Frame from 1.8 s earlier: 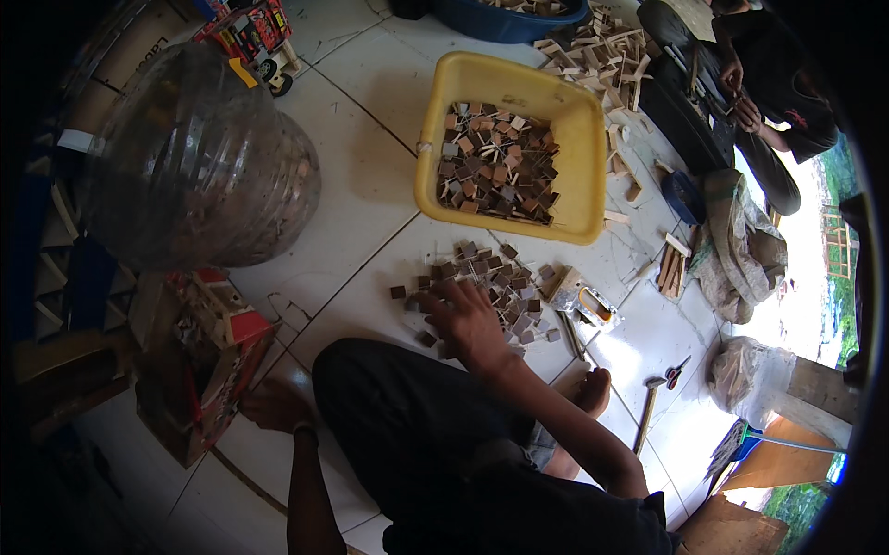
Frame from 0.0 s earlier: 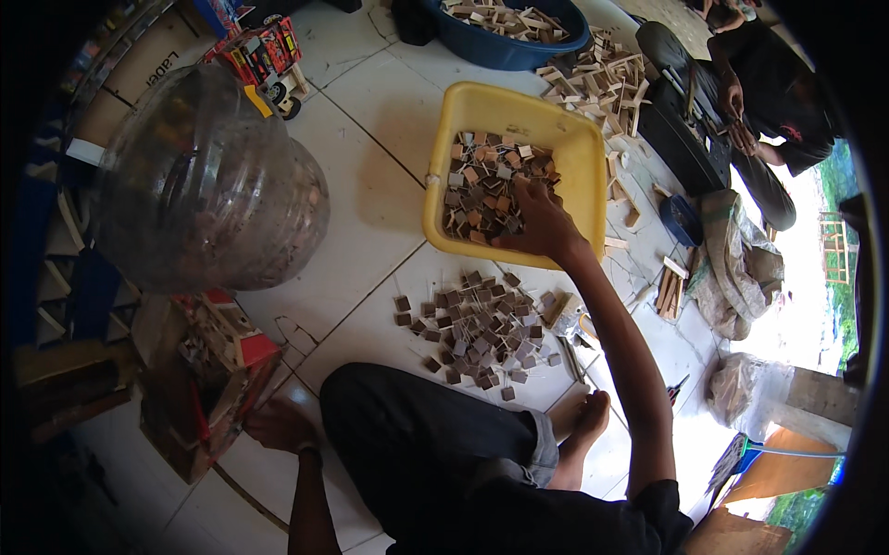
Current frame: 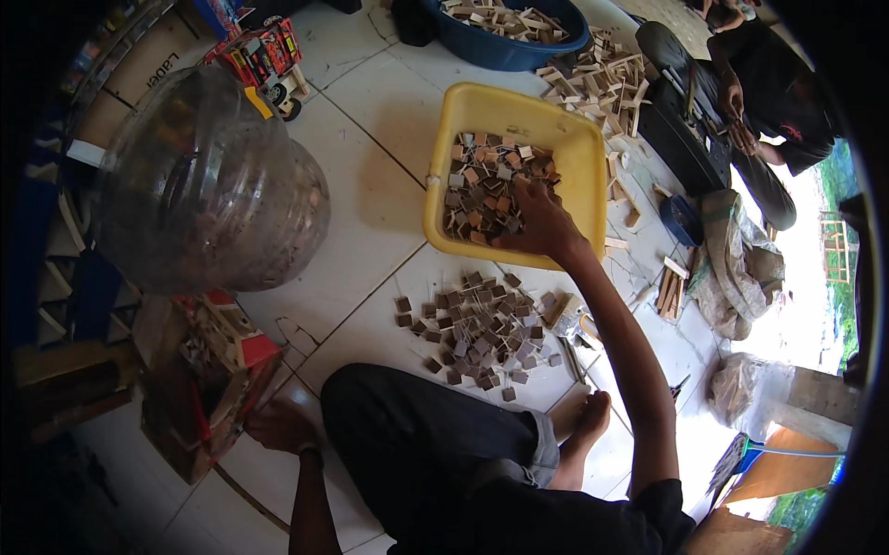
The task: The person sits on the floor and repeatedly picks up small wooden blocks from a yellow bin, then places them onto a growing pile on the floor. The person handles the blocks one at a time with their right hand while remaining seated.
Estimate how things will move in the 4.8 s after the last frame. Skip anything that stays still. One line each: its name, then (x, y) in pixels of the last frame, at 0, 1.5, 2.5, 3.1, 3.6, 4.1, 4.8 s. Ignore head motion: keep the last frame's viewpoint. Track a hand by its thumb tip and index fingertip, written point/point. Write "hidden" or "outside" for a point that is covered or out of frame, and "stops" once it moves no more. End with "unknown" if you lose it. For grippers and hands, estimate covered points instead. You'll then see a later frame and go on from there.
handful of small wooden blocks: hidden hidden (519, 199) (555, 197) (518, 321) (522, 306) (518, 322)
right hand: (500, 246)/(518, 181) (511, 246)/(510, 191) (510, 236)/(507, 197) (545, 217)/(545, 199) (514, 334)/(506, 312) (524, 313)/(521, 294) (519, 324)/(512, 304)

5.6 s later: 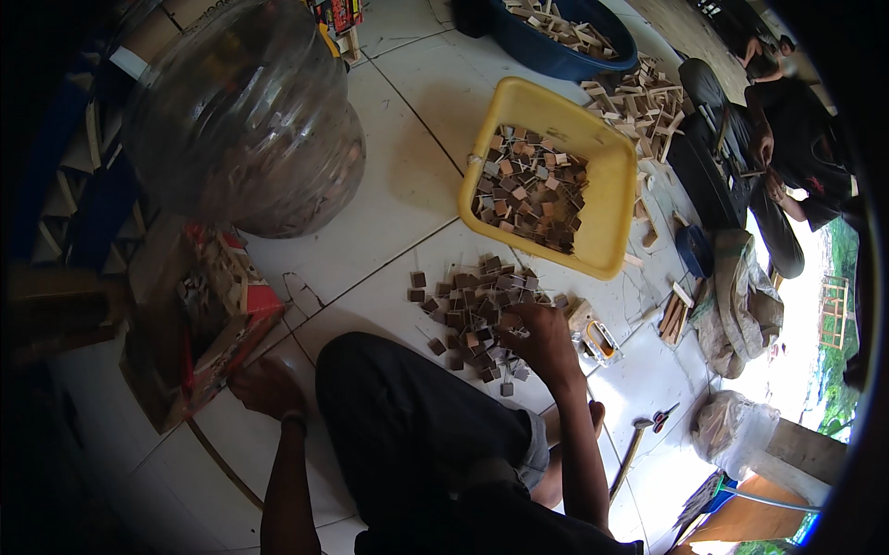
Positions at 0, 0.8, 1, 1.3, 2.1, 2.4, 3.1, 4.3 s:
right hand: (508, 333)/(509, 314) (481, 350)/(482, 335) (473, 346)/(476, 340) (465, 351)/(466, 348) (463, 335)/(477, 345) (458, 334)/(476, 342) (456, 331)/(469, 339) (511, 208)/(510, 171)

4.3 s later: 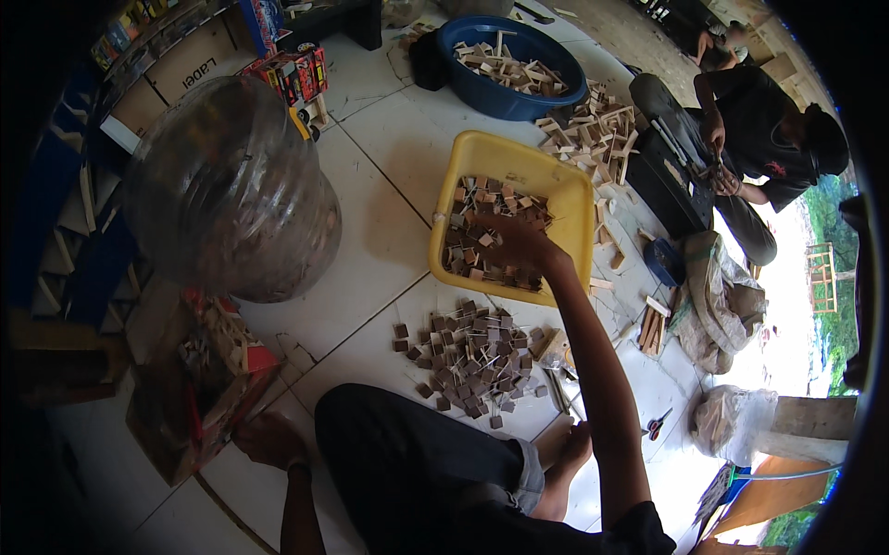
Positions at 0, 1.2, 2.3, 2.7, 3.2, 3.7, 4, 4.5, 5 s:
handful of small wooden blocks: hidden (520, 225) (500, 377) (472, 404) hidden hidden hidden hidden hidden
right hand: (479, 254)/(475, 219) (510, 242)/(511, 224) (498, 383)/(487, 367) (471, 416)/(459, 399) (494, 398)/(491, 392) (586, 273)/(583, 276) (572, 295)/(560, 287) (512, 407)/(505, 393) (505, 382)/(503, 365)

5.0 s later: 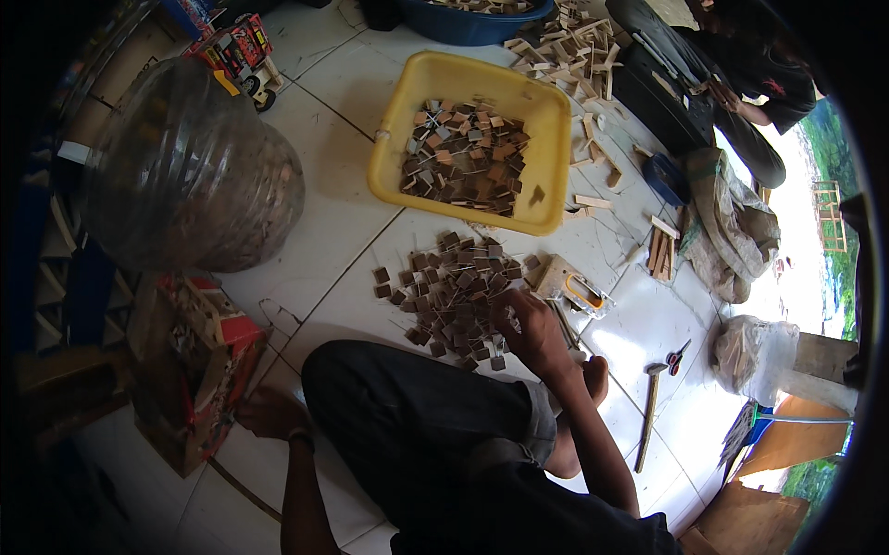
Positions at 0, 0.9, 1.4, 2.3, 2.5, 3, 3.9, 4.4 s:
right hand: (502, 319)/(497, 300) (502, 315)/(503, 304) (477, 308)/(488, 292) (494, 190)/(483, 157) (471, 203)/(456, 153) (459, 203)/(453, 160) (448, 199)/(438, 173) (443, 199)/(437, 173)

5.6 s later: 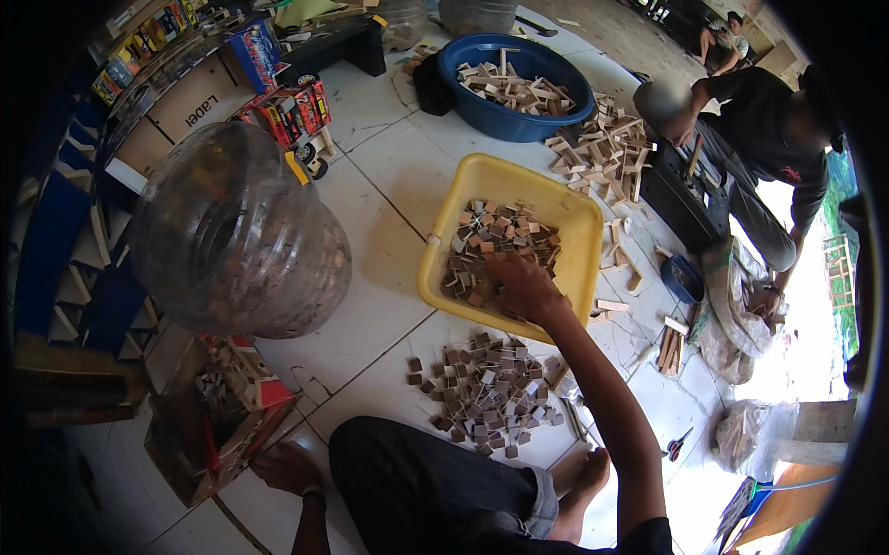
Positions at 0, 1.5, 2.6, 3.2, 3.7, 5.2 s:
handful of small wooden blocks: (495, 283) (559, 365) hidden hidden hidden hidden
handful of small wooden blocks: hidden hidden hidden (514, 272) (510, 280) (528, 342)
right hand: (498, 300)/(488, 272) (558, 371)/(560, 358) (521, 295)/(511, 278) (520, 281)/(512, 265) (511, 289)/(506, 269) (521, 366)/(520, 345)

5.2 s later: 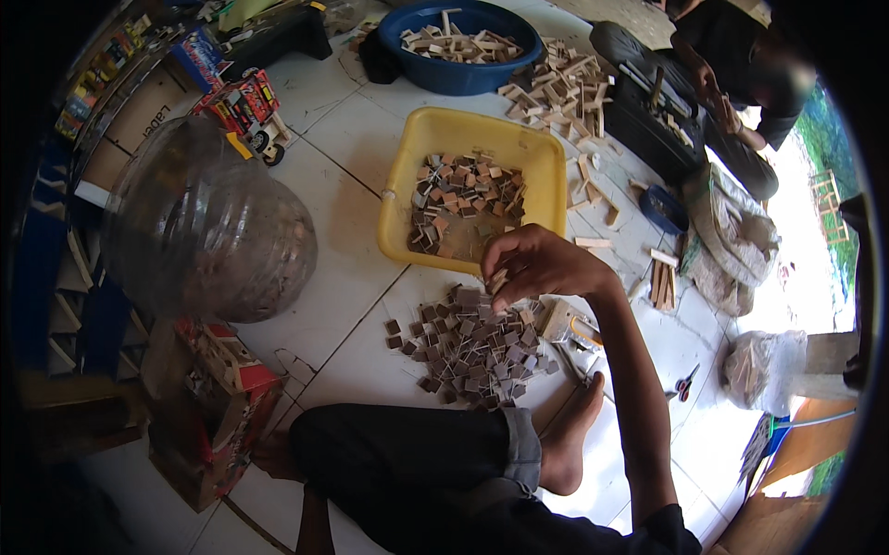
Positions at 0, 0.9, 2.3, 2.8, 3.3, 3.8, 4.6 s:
right hand: (493, 307)/(489, 285) (518, 325)/(488, 312) (508, 227)/(515, 221) (443, 235)/(438, 223) (454, 225)/(451, 212) (472, 244)/(463, 233) (445, 244)/(433, 212)

